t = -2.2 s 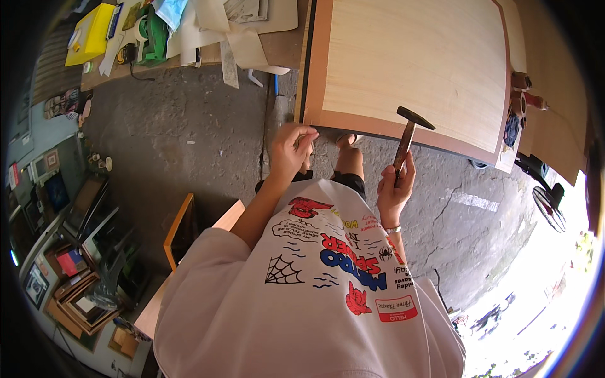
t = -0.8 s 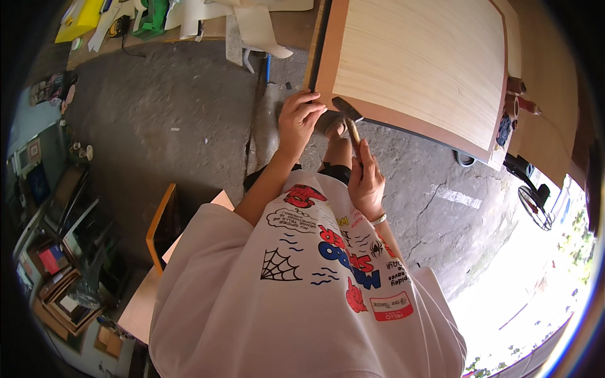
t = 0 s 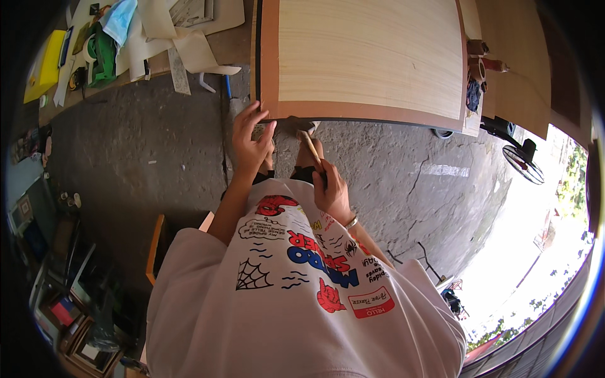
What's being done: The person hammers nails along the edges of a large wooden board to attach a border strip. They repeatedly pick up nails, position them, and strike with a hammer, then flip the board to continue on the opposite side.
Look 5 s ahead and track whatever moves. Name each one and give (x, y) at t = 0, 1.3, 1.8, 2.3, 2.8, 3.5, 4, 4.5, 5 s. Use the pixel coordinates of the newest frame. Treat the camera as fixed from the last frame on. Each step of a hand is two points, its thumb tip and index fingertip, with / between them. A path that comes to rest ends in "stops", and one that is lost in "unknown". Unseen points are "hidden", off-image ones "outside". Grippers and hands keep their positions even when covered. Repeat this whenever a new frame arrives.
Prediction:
hammer with wooden handle: (313, 154) (308, 150) (297, 144) (333, 161) (383, 172) (429, 161) (446, 145) (471, 154) (459, 160)
left hand: (268, 120)/(263, 113) (270, 98)/(271, 101) (268, 98)/(269, 99) (253, 99)/(249, 103) (379, 73)/(380, 67) (398, 67)/(398, 64) (394, 65)/(397, 61) (392, 64)/(389, 66) (401, 115)/(396, 121)
right hand: (315, 174)/(321, 159) (313, 168)/(319, 153) (307, 165)/(311, 150) (331, 183)/(337, 169) (363, 191)/(367, 184) (406, 175)/(405, 171) (424, 158)/(422, 155) (448, 159)/(448, 154) (429, 164)/(422, 162)

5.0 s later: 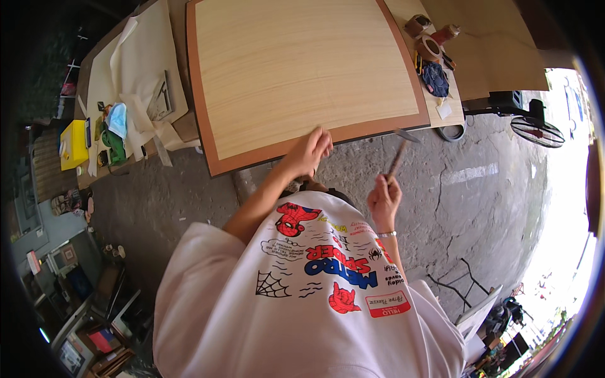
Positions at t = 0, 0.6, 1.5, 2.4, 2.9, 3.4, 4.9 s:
hammer with wooden handle: (397, 159) (363, 140) (450, 78) (447, 83) stops
large framed wooden board with brown border: (304, 66) (304, 66) (304, 66) (293, 58) (298, 52) (335, 6) (319, 311)
left hand: (326, 137)/(327, 144) (341, 160)/(339, 163) (278, 143)/(275, 147) (199, 142)/(193, 150) (187, 107)/(190, 119) (124, 61)/(131, 57) (351, 321)/(333, 313)
right hand: (383, 175)/(376, 175) (348, 161)/(349, 162) (440, 96)/(443, 95) (423, 96)/(424, 96) (431, 86)/(428, 105) (476, 135)/(463, 130) (379, 334)/(380, 324)

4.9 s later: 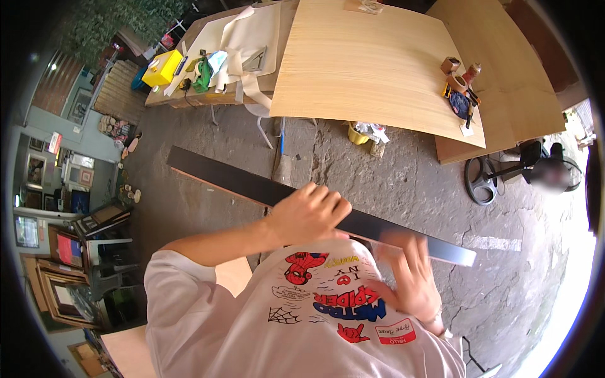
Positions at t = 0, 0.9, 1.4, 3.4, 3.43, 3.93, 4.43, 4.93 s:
large framed wooden board with brown border: (317, 210) (227, 109) (286, 85) (367, 80) (370, 80) (383, 65) stops
left hand: (347, 239)/(332, 206) (238, 195)/(255, 178) (177, 141)/(194, 147) (275, 67)/(266, 74) (275, 67)/(266, 74) (359, 62)/(356, 57) (458, 109)/(460, 104) (455, 107)/(458, 103)
right hand: (375, 284)/(382, 245) (140, 87)/(148, 23) (450, 14)/(459, 19) (434, 98)/(439, 107) (435, 98)/(439, 105) (470, 114)/(470, 114) (467, 108)/(466, 104) (466, 109)/(466, 105)

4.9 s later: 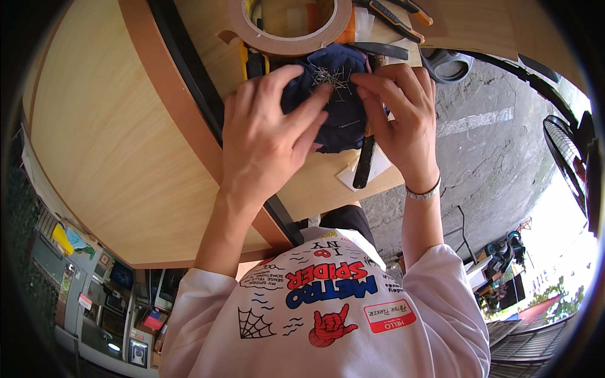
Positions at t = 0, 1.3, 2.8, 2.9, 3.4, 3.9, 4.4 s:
small cardboard nail box: hidden (292, 119) (396, 115) (398, 117) (397, 164) (144, 24) hidden
left hand: (316, 114)/(324, 89) (274, 182)/(115, 111) (343, 137)/(317, 96) (343, 138)/(317, 96) (371, 224)/(339, 137) (170, 39)/(118, 20) outside
right hand: (364, 90)/(360, 77) (317, 161)/(393, 6) (400, 146)/(428, 78) (400, 148)/(431, 82) (395, 211)/(419, 133) (353, 96)/(354, 86) (349, 89)/(347, 82)

